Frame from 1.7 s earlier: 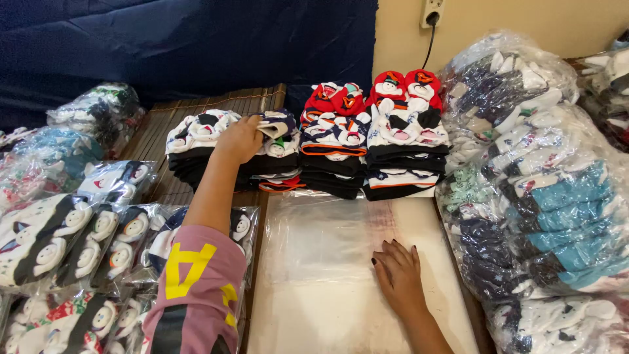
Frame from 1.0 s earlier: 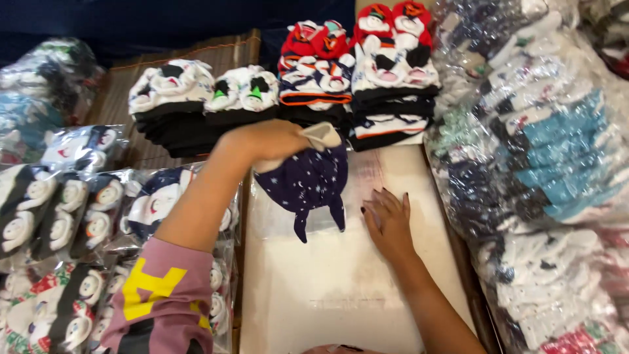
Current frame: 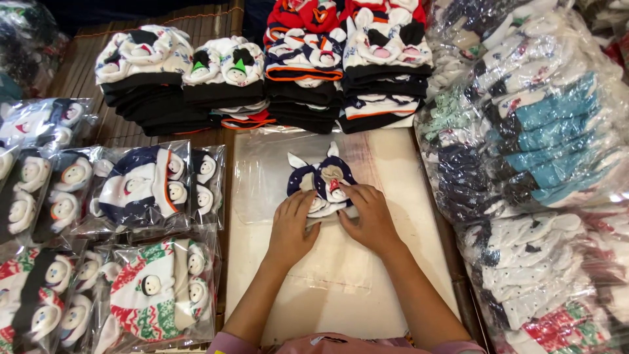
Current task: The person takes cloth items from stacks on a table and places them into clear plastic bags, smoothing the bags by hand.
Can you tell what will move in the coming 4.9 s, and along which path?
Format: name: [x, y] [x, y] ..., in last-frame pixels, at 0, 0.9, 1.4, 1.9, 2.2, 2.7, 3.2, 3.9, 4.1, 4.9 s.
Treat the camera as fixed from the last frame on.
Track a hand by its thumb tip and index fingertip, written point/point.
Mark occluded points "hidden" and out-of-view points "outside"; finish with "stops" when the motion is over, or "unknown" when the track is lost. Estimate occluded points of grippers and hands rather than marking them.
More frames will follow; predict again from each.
navy baby bootie with snowman face: [334, 185] [351, 179] [323, 203] [317, 211] [327, 209] [335, 205] [336, 206] [333, 208] [336, 205] [339, 208]
left hand: [319, 225]/[317, 192] [324, 220]/[320, 191] [322, 198]/[318, 183] [318, 197]/[307, 178] [322, 204]/[318, 183] [313, 208]/[315, 183] [315, 210]/[317, 184] [315, 208]/[312, 181] [316, 210]/[312, 182] [322, 213]/[299, 178]
right hand: [341, 211]/[337, 187] [363, 188]/[364, 178] [332, 219]/[331, 213] [322, 219]/[317, 219] [344, 207]/[336, 200] [361, 208]/[365, 196] [359, 200]/[363, 199] [334, 205]/[346, 204] [337, 204]/[350, 202] [321, 210]/[312, 185]

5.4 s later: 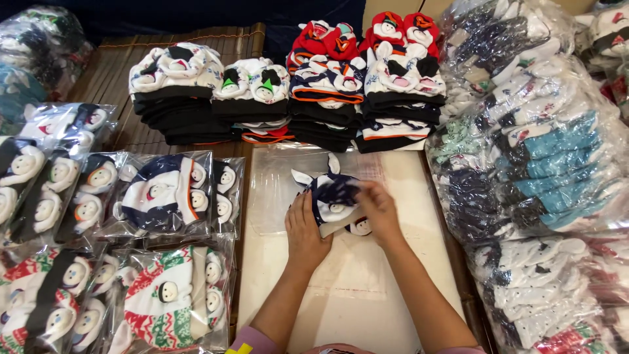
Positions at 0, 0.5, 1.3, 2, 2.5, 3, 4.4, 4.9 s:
navy baby bootie with snowman face: [338, 199] [343, 208] [342, 228] [331, 229] stops
left hand: [332, 228]/[311, 190] [329, 221]/[322, 204] [337, 211]/[331, 213] [320, 225]/[323, 206] [318, 230]/[321, 210] [317, 234]/[323, 219] [312, 235]/[310, 223] [311, 236]/[308, 226]
right hand: [356, 191]/[355, 184] [335, 228]/[339, 233] [329, 240]/[329, 226] [334, 233]/[326, 222] [366, 220]/[366, 205] [363, 224]/[363, 208] [370, 225]/[369, 220] [369, 231]/[374, 224]

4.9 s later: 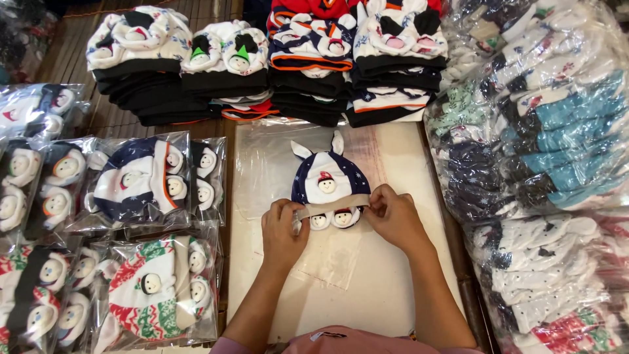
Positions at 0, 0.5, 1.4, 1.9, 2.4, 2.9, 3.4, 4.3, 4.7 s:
left hand: [307, 220]/[303, 210] [306, 217]/[305, 211] [309, 221]/[309, 208] [304, 224]/[308, 205] [306, 215]/[302, 198] [298, 220]/[302, 210] [298, 220]/[301, 208] [310, 224]/[313, 200] [349, 226]/[337, 189]
right hand: [367, 214]/[373, 206] [359, 212]/[368, 203] [358, 206]/[355, 200] [362, 204]/[358, 196] [361, 206]/[358, 196] [371, 207]/[363, 202] [363, 218]/[370, 211] [346, 214]/[341, 207] [358, 207]/[354, 195]

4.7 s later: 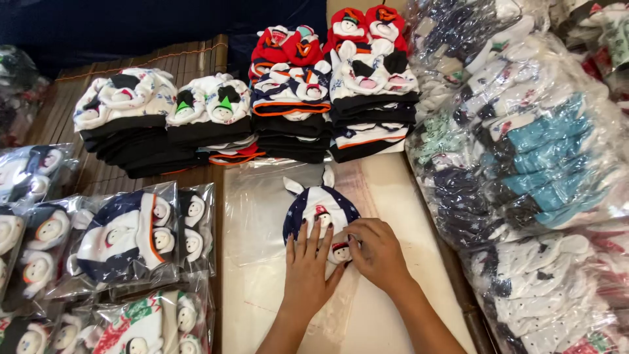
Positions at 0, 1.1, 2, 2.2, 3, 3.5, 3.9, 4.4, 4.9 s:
left hand: [345, 263]/[330, 226] [344, 265]/[320, 224] [339, 269]/[332, 245] [343, 270]/[332, 243] [353, 274]/[334, 242] [351, 273]/[335, 241] [295, 243]/[282, 229] [305, 247]/[286, 232] [303, 249]/[285, 230]
right hand: [352, 242]/[347, 231] [318, 206]/[311, 195] [326, 209]/[327, 196] [323, 205]/[327, 200] [329, 238]/[328, 232] [338, 238]/[329, 227] [361, 231]/[372, 215] [333, 256]/[331, 243] [330, 252]/[332, 251]

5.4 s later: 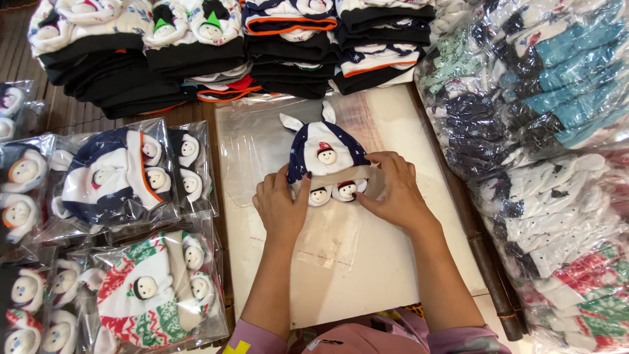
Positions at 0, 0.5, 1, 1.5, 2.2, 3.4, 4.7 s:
navy star-patterned baby hat with ears: [327, 155] [325, 154] [326, 157] [344, 190] [362, 232] [475, 252] [464, 246]
navy baby bootie with snowman face: [347, 190] [349, 188] [343, 192] [351, 234] hidden hidden hidden
clear plastic bag: [316, 231] [316, 231] [316, 231] [316, 231] [316, 231] [326, 252] [342, 238]
left hand: [310, 178]/[290, 168] [316, 184]/[292, 169] [310, 180]/[289, 178] [338, 213]/[304, 185] [336, 204]/[315, 197] [323, 267]/[318, 245] [325, 271]/[335, 232]
right hand: [359, 199]/[366, 160] [341, 197]/[348, 154] [337, 170]/[365, 160] [355, 216]/[356, 186] [382, 272]/[379, 252] [516, 290]/[503, 273] [500, 284]/[492, 268]

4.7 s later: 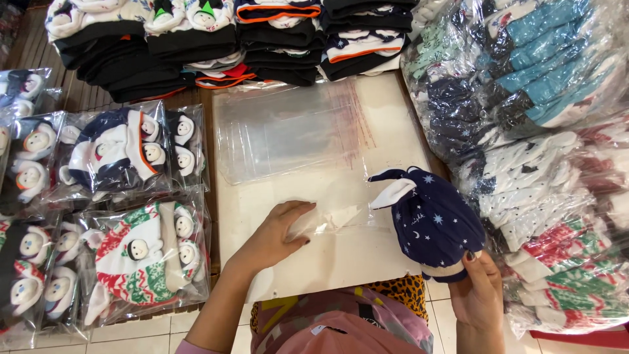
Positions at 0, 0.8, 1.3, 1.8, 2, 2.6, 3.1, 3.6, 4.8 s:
navy star-patterned baby hat with ears: [436, 221] [420, 214] [319, 229] [354, 258] [354, 259] [368, 235] [368, 228] [347, 238] [343, 196]
clear plastic bag: [322, 214] [307, 203] [306, 201] [317, 203] [319, 206] [316, 219] [317, 212] [318, 206] [322, 166]
left hand: [303, 242]/[313, 207] [311, 205]/[294, 175] [304, 223]/[300, 211] [302, 200]/[302, 198] [304, 203]/[302, 209] [305, 215]/[307, 203] [306, 210]/[303, 191] [315, 218]/[319, 202] [356, 251]/[324, 212]
right hand: [468, 257]/[462, 242] [452, 247]/[443, 232] [354, 260]/[349, 243] [397, 287]/[384, 273] [395, 285]/[382, 272] [403, 252]/[394, 238] [389, 253]/[386, 238] [379, 272]/[370, 255] [368, 221]/[356, 212]

